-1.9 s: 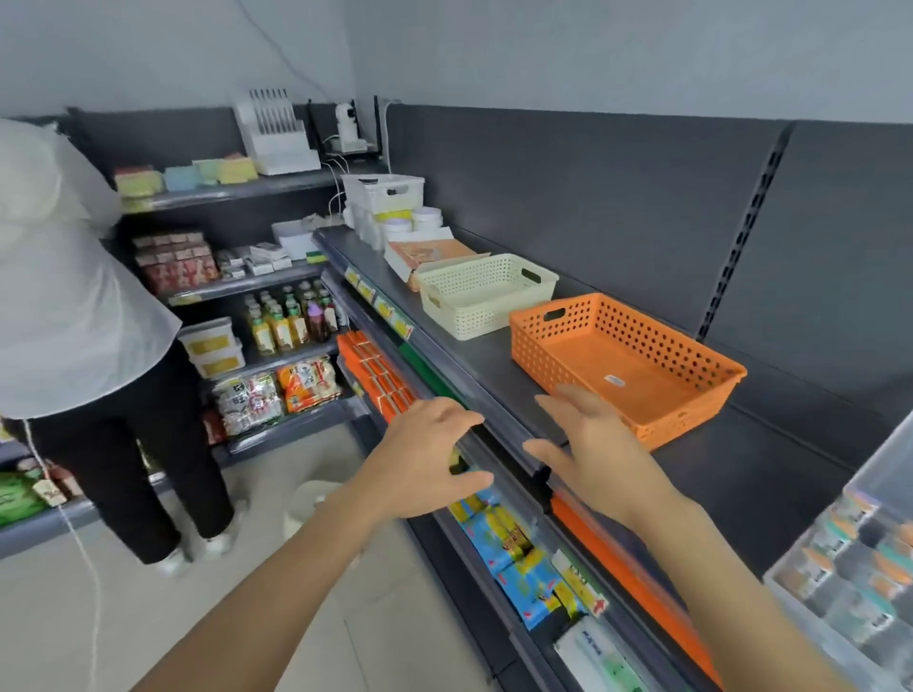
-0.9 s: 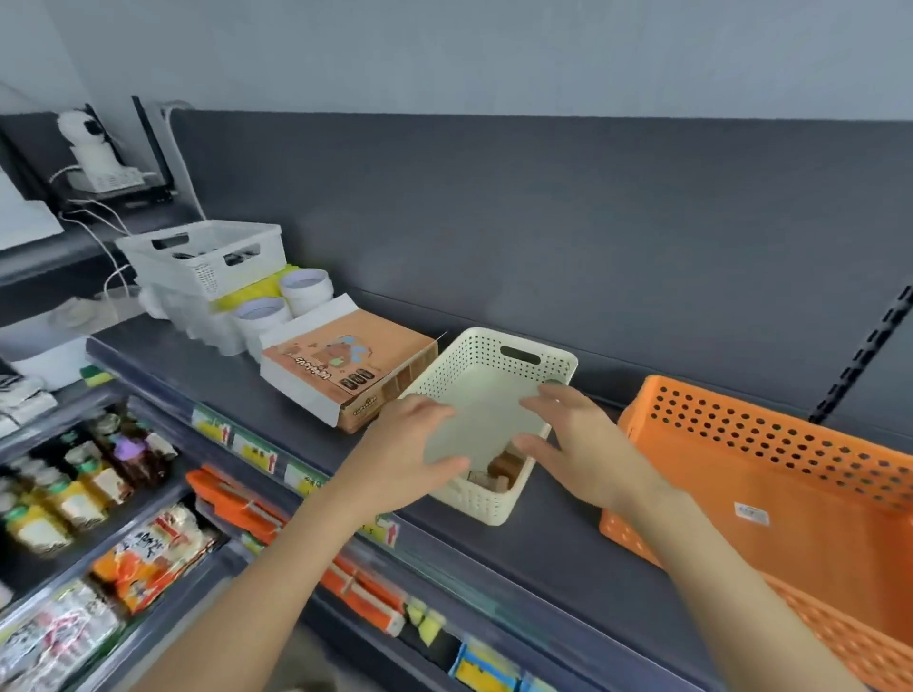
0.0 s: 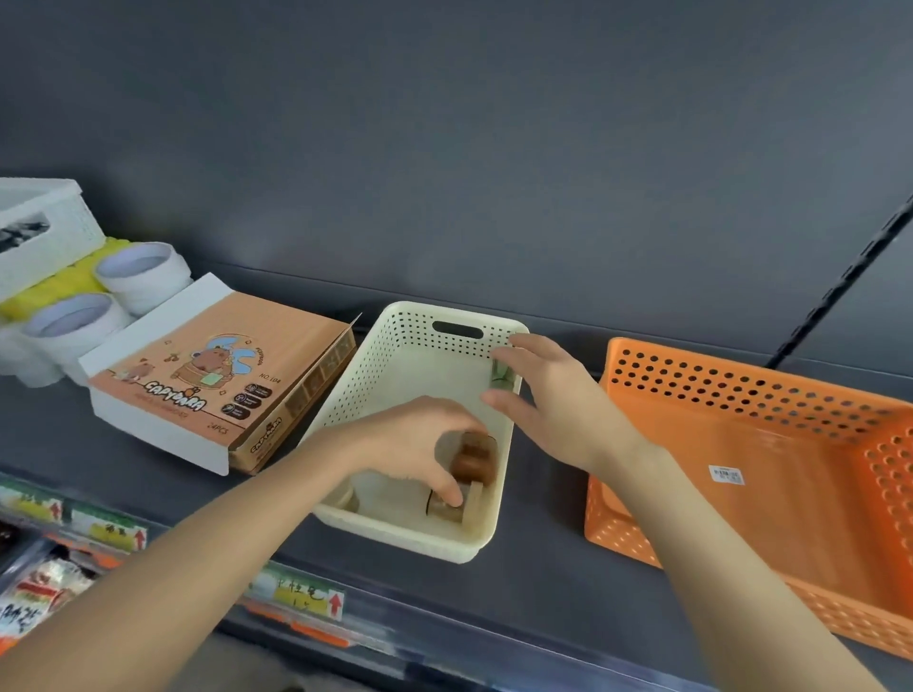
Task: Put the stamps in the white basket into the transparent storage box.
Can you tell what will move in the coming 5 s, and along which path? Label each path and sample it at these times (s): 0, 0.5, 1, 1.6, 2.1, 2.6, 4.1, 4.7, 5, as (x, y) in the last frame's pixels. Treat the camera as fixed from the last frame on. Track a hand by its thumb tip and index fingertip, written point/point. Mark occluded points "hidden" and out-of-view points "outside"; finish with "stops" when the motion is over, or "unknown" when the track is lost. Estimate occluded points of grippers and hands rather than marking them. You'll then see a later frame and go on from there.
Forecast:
tan-capped stamp: (454, 501) (450, 466) (432, 391) (346, 347) (333, 351) (318, 355) (321, 341) (507, 403) outside
green-capped stamp: (502, 372) (502, 372) (502, 372) (492, 384) (484, 394) (411, 414) (441, 394) (631, 538) outside
tan-capped stamp: (344, 498) (344, 498) (344, 498) (344, 498) (344, 498) (344, 498) (417, 349) (649, 448) outside
left hand: (469, 499)/(495, 434) (451, 491)/(496, 432) (438, 424)/(454, 390) (375, 374)/(369, 334) (361, 375)/(358, 338) (347, 378)/(343, 340) (354, 367)/(350, 325) (558, 456)/(552, 403) outside
right hand: (484, 390)/(490, 343) (482, 369)/(496, 326) (482, 368)/(494, 328) (502, 377)/(485, 369) (484, 394)/(478, 372) (398, 420)/(394, 417) (401, 369)/(419, 364) (628, 453)/(641, 438) outside

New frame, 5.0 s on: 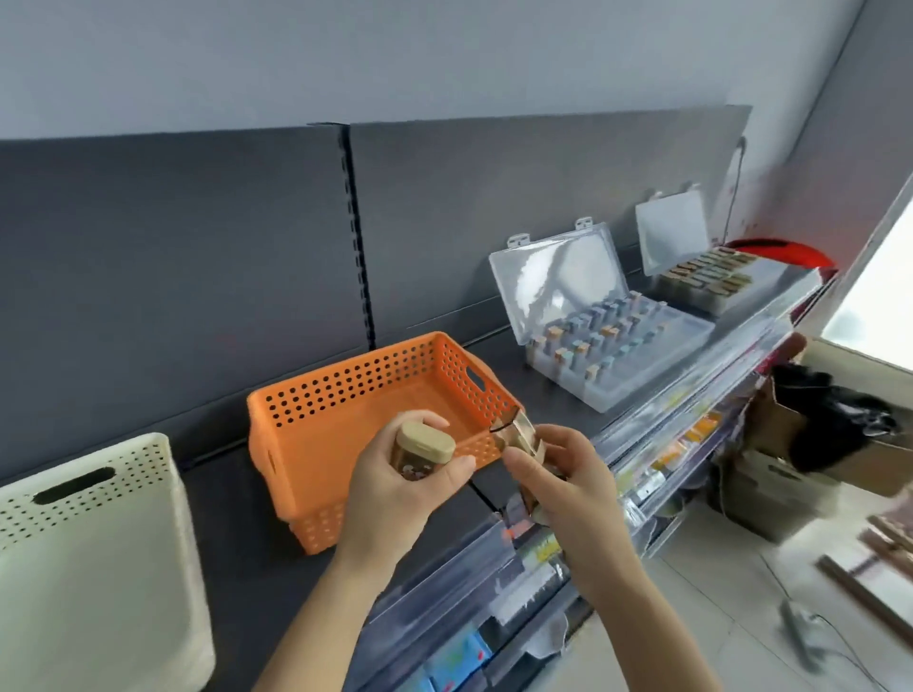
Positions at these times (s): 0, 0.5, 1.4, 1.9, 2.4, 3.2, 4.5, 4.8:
tan-capped stamp: (421, 448) (759, 410) (820, 281) (806, 252) (764, 244) (755, 243) (780, 228) (792, 224)
green-capped stamp: (534, 499) (873, 491) (890, 325) (868, 284) (809, 257) hidden (776, 260) (776, 260)
tan-capped stamp: (516, 434) (851, 431) (882, 299) (850, 266) (788, 258) hidden hidden hidden
left hand: (480, 468)/(456, 433) (813, 433)/(785, 404) (859, 291)/(837, 280) (830, 255)/(812, 248) (779, 245)/(765, 237) (764, 244)/(755, 235) (804, 227)/(775, 225) (822, 220)/(776, 219)
right hand: (506, 450)/(520, 433) (840, 440)/(842, 425) (880, 304)/(882, 294) (852, 265)/(845, 259) (789, 260)/(784, 247) (762, 248)/(768, 257) (771, 234)/(765, 236) (776, 230)/(767, 238)

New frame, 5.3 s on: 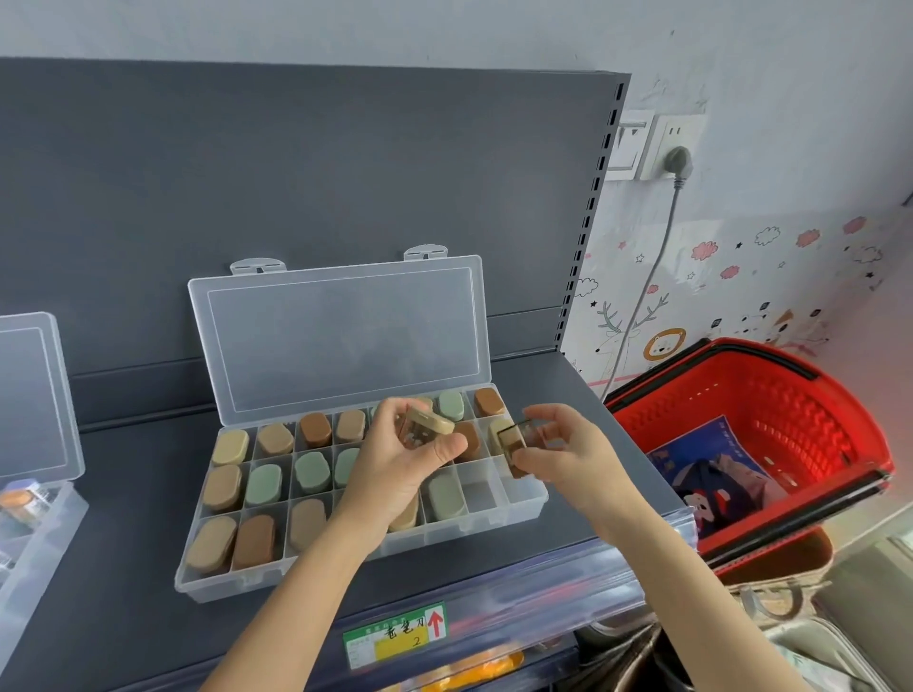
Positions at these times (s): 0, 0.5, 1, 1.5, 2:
tan-capped stamp: (425, 425) (475, 459) (475, 484) stops
brown-capped stamp: (519, 445) (523, 476) (514, 476) stops
left hand: (462, 433)/(436, 408) (496, 479)/(485, 430) (487, 497)/(478, 430) (351, 508)/(345, 438) (350, 502)/(330, 437)
right hand: (514, 454)/(522, 418) (510, 490)/(507, 443) (516, 474)/(504, 433) (484, 503)/(482, 433) (475, 499)/(477, 427)

